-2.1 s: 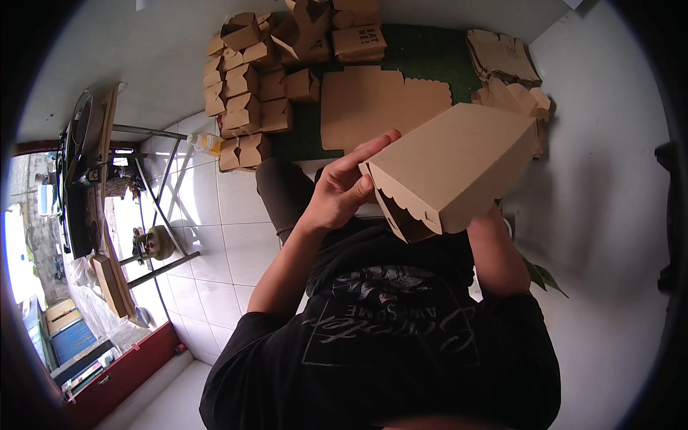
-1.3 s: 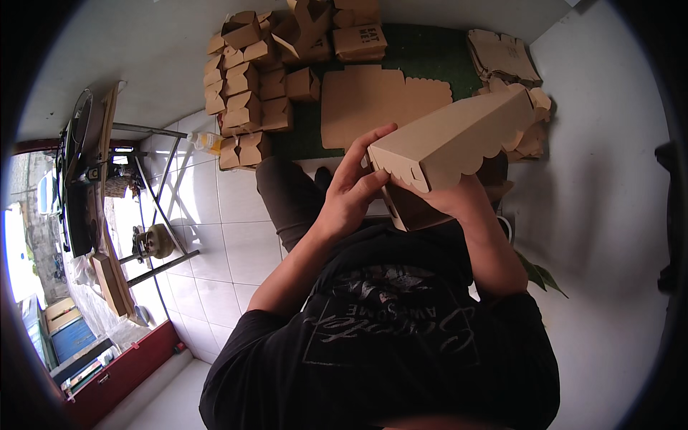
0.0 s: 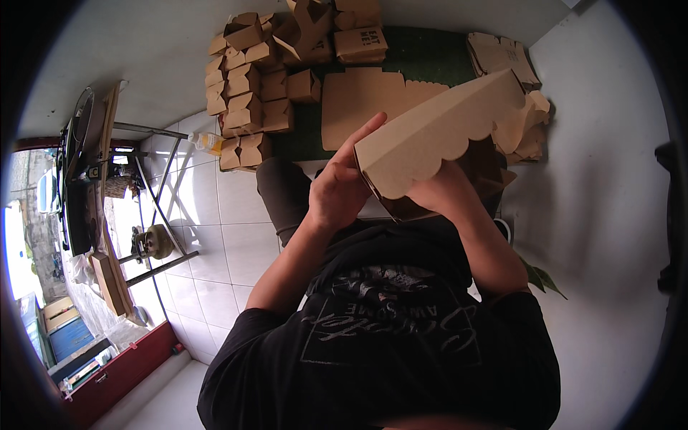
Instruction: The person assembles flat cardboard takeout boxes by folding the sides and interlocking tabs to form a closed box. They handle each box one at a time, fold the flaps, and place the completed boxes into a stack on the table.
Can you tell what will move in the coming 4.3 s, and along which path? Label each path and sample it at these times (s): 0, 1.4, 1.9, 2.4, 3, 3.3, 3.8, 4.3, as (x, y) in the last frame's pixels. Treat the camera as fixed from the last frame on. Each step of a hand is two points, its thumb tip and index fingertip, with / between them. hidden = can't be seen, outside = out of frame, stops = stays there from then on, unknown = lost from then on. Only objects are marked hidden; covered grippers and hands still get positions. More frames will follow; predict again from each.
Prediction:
scalloped brown cardboard takeout box: (441, 145) (417, 100) (417, 111) (410, 116) (403, 119) (391, 132) (384, 152) (392, 139)
left hand: (351, 174)/(377, 118) (368, 149)/(355, 107) (374, 174)/(359, 127) (378, 162)/(353, 99) (379, 147)/(363, 107) (374, 161)/(360, 116) (368, 171)/(362, 116) (375, 149)/(371, 118)
right hand: (379, 168)/(379, 141) (397, 154)/(388, 137) (376, 175)/(376, 153) (387, 152)/(382, 145) (388, 138)/(384, 142) (379, 149)/(375, 151) (374, 161)/(375, 170) (382, 148)/(376, 147)

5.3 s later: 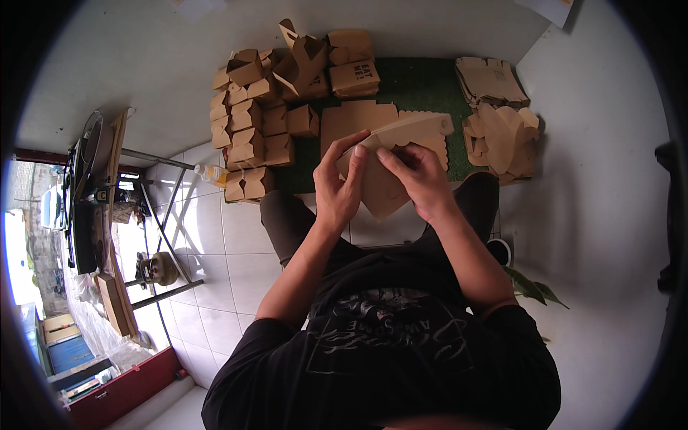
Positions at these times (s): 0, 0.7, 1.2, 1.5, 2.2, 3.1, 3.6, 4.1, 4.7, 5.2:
scalloped brown cardboard takeout box: (387, 167) (385, 162) (398, 150) (402, 152) (400, 154) (381, 155) (369, 128) (381, 138) (392, 216) (382, 235)
left hand: (364, 149)/(364, 135) (364, 162)/(355, 136) (378, 188)/(359, 142) (381, 186)/(360, 140) (370, 173)/(354, 140) (335, 169)/(348, 143) (330, 161)/(329, 135) (364, 180)/(343, 148) (349, 163)/(370, 162) (372, 184)/(387, 176)
right hand: (381, 150)/(374, 148) (372, 155)/(371, 154) (367, 167)/(368, 165) (366, 170)/(368, 159) (371, 175)/(368, 161) (422, 128)/(420, 113) (454, 117)/(424, 118) (436, 139)/(432, 120) (424, 167)/(413, 159) (410, 185)/(403, 177)

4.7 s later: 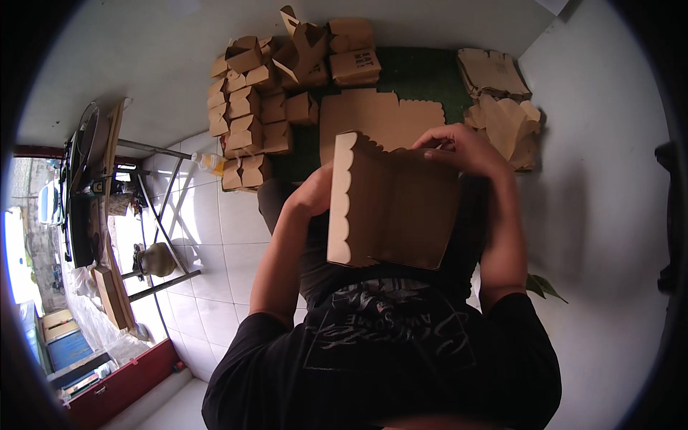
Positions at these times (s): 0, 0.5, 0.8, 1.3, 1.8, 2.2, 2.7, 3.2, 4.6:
scalloped brown cardboard takeout box: (392, 204) (383, 224) (376, 227) (372, 220) (375, 192) (370, 193) (367, 199) (368, 200) (376, 176)
left hand: (350, 150)/(370, 149) (373, 172)/(387, 163) (381, 178)/(386, 167) (376, 151)/(379, 154) (373, 150)/(374, 138) (371, 153)/(368, 126) (368, 138)/(369, 124) (374, 138)/(368, 132) (359, 135)/(358, 122)
right hand: (426, 155)/(414, 147) (411, 173)/(404, 165) (410, 171)/(403, 162) (399, 151)/(389, 138) (391, 141)/(383, 121) (391, 141)/(385, 124) (393, 141)/(386, 125) (392, 143)/(387, 130) (409, 146)/(401, 127)

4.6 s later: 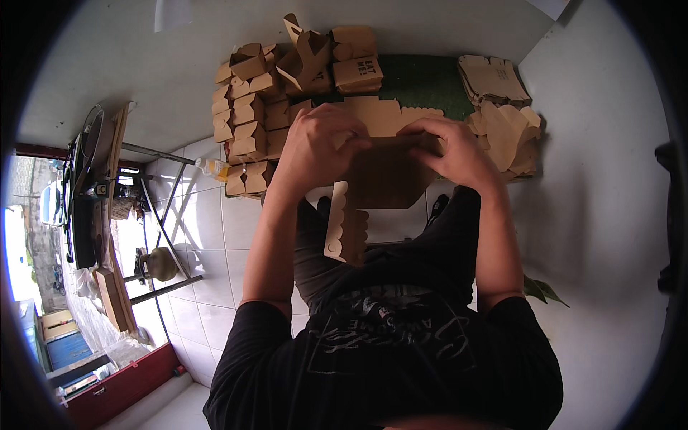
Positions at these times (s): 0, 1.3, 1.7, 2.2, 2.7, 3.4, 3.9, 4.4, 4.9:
left hand: (362, 142)/(361, 130) (378, 151)/(376, 128) (383, 153)/(380, 131) (385, 153)/(381, 131) (384, 151)/(380, 133) (385, 151)/(379, 133) (387, 144)/(379, 135) stops
right hand: (410, 153)/(403, 134) (403, 141)/(397, 135) (400, 137)/(395, 137) (400, 144)/(394, 136) (404, 156)/(390, 126) (400, 146)/(397, 128) (400, 140)/(398, 127) (399, 139)/(401, 133) (403, 139)/(405, 133)

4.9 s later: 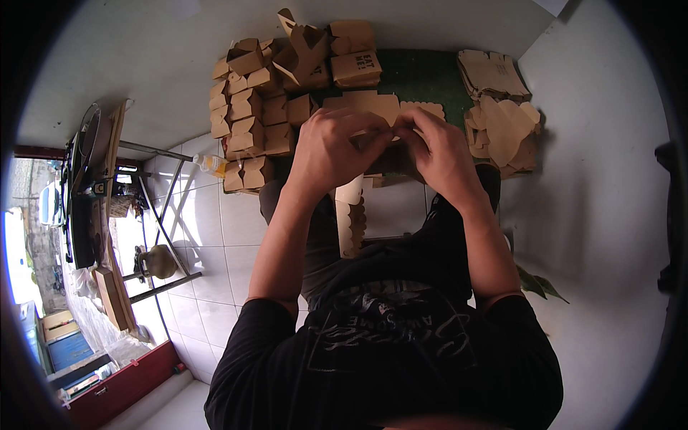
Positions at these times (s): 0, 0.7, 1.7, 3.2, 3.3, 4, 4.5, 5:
scalloped brown cardboard takeout box: (376, 172) (375, 167) (371, 171) (353, 157) (353, 157) (355, 163) (364, 167) (366, 183)
left hand: (386, 136)/(379, 132) (343, 172)/(355, 137) (348, 134)/(359, 127) (338, 134)/(335, 133) (339, 134)/(336, 130) (355, 142)/(356, 139) (364, 154)/(365, 147) (371, 168)/(373, 162)
right hand: (401, 133)/(404, 126) (411, 122)/(411, 118) (412, 125)/(396, 129) (407, 135)/(396, 139) (407, 135)/(397, 139) (390, 152)/(390, 142) (384, 170)/(389, 156) (392, 163)/(392, 154)

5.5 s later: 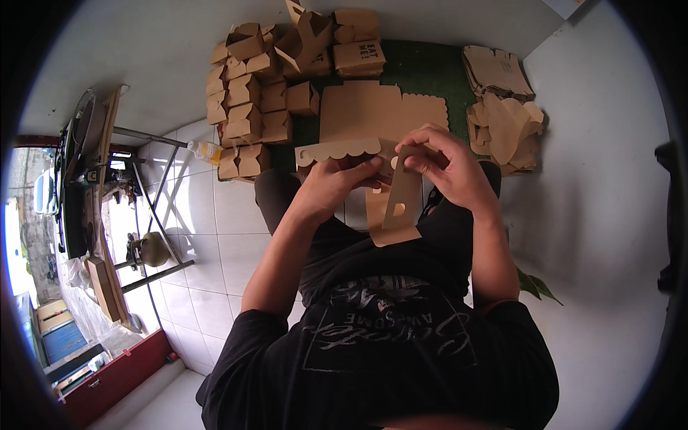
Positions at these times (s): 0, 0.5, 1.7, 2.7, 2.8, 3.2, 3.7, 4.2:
left hand: (378, 160)/(382, 159) (383, 165)/(381, 161) (385, 170)/(379, 158) (384, 171)/(377, 157) (383, 173)/(376, 159) (383, 172)/(377, 158) (390, 172)/(385, 160) (389, 171)/(386, 161)
right hand: (406, 161)/(401, 148) (405, 158)/(404, 148) (404, 168)/(405, 156) (400, 168)/(403, 159) (400, 169)/(403, 159) (401, 173)/(406, 160) (410, 179)/(416, 167) (410, 187)/(417, 175)

